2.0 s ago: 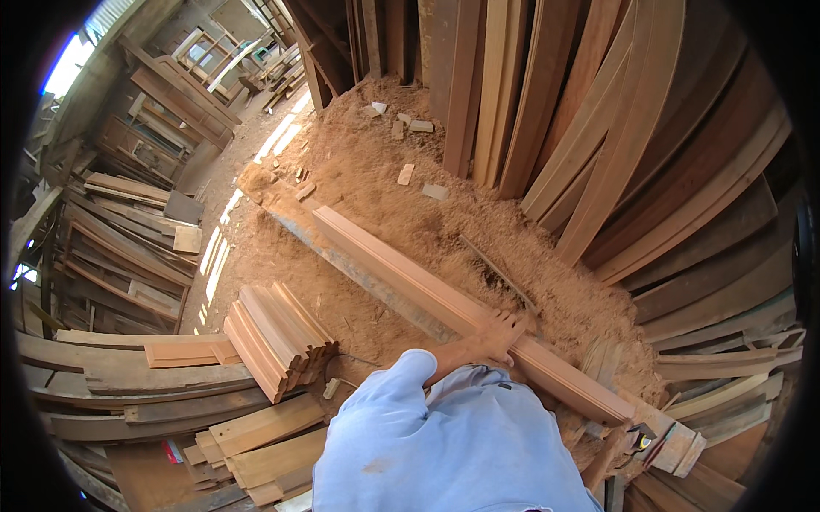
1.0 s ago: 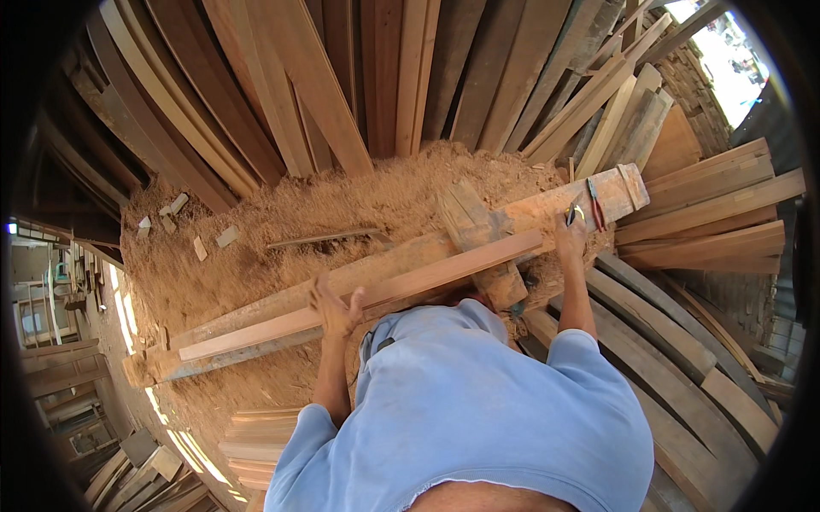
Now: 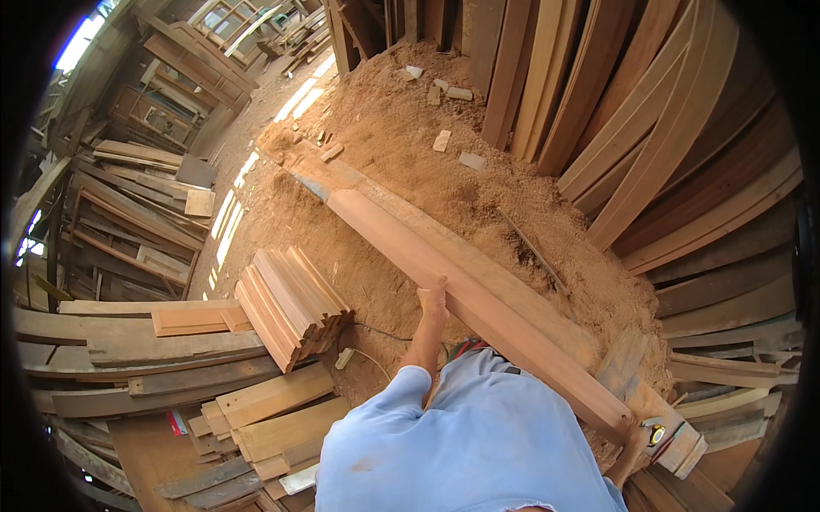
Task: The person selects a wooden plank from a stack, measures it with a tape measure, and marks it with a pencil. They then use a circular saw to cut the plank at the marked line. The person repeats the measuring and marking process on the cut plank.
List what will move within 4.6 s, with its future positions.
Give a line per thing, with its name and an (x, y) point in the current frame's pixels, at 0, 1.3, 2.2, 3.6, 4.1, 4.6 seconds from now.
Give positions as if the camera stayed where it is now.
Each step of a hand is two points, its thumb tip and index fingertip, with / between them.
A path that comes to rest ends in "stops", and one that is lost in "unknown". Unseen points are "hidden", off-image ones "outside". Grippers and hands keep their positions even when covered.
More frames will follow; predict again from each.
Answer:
long reddish wooden plank: (474, 305) (482, 293) (500, 324) (468, 256) stops
yellow and black tape measure: (656, 435) (656, 435) (651, 433) (478, 306) (468, 292) (449, 273)
left hand: (446, 276)/(437, 272) (457, 280)/(460, 296) (471, 301)/(465, 309) (478, 305)/(477, 310) (386, 225)/(386, 231) (418, 243)/(412, 253)
right hand: (633, 420)/(646, 424) (645, 394)/(646, 405) (635, 422)/(638, 418) (481, 317)/(488, 293) (492, 305)/(494, 292) (456, 278)/(459, 274)

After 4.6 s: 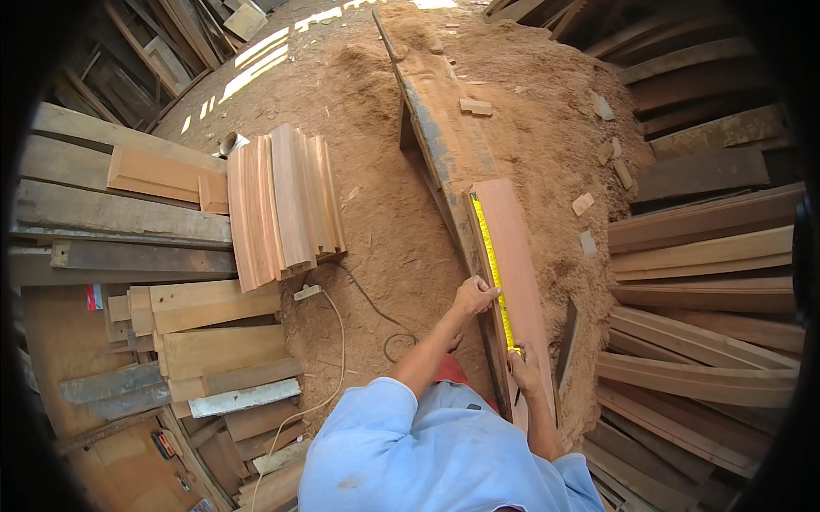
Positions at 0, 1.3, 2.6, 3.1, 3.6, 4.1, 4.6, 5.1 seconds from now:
long reddish wooden plank: (520, 297) (520, 297) (520, 297) (520, 297) (520, 297) (520, 297) (520, 297) (518, 384)
yellow and black tape measure: (516, 352) (534, 441) outside outside (535, 494) (537, 462) (533, 455) (513, 446)
left hand: (498, 288)/(484, 291) (482, 270)/(472, 274) (467, 232)/(461, 237) (463, 239)/(459, 237) (486, 271)/(476, 271) (495, 280)/(482, 282) (497, 277)/(486, 278) (500, 326)/(502, 298)
right hand: (511, 351)/(511, 343) (525, 439)/(530, 435) (514, 510)/(517, 510) (513, 505)/(512, 511) (525, 487)/(534, 487) (530, 457)/(541, 458) (522, 444)/(529, 441) (505, 438)/(504, 429)

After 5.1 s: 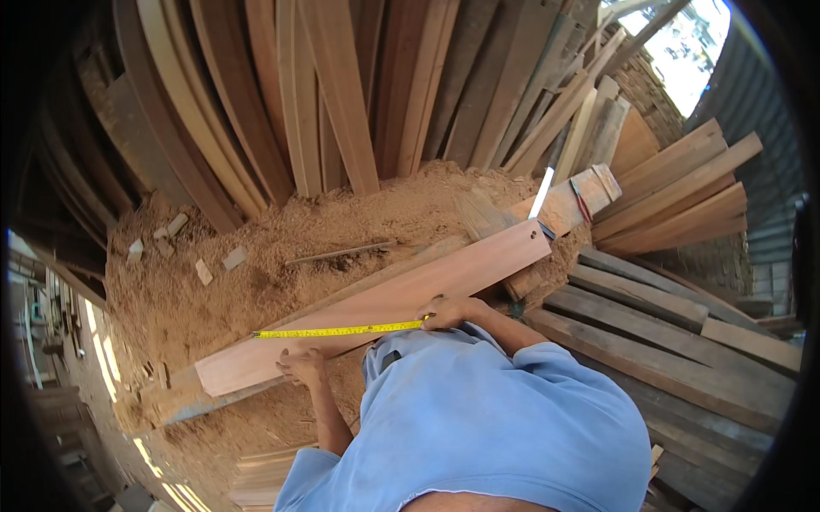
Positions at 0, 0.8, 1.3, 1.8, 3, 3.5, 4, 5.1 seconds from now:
long reddish wooden plank: (378, 305) (388, 315) (387, 312) (402, 308) (418, 302) (423, 303) (422, 302) (415, 310)
yellow and black tape measure: (429, 320) (566, 211) stops
metal try square with black handle: (539, 198) (539, 198) (538, 198) (575, 192) (519, 205) stops
left hand: (312, 347)/(285, 351) (438, 303)/(407, 269) (430, 305)/(402, 270) (445, 288)/(429, 269) (454, 290)/(449, 265) (478, 279)/(471, 251) (523, 242)/(510, 221) (504, 261)/(501, 233)
right hand: (424, 327)/(421, 320) (558, 214)/(573, 217) (530, 237)/(531, 232) (566, 212)/(568, 215) (519, 250)/(516, 251) stops

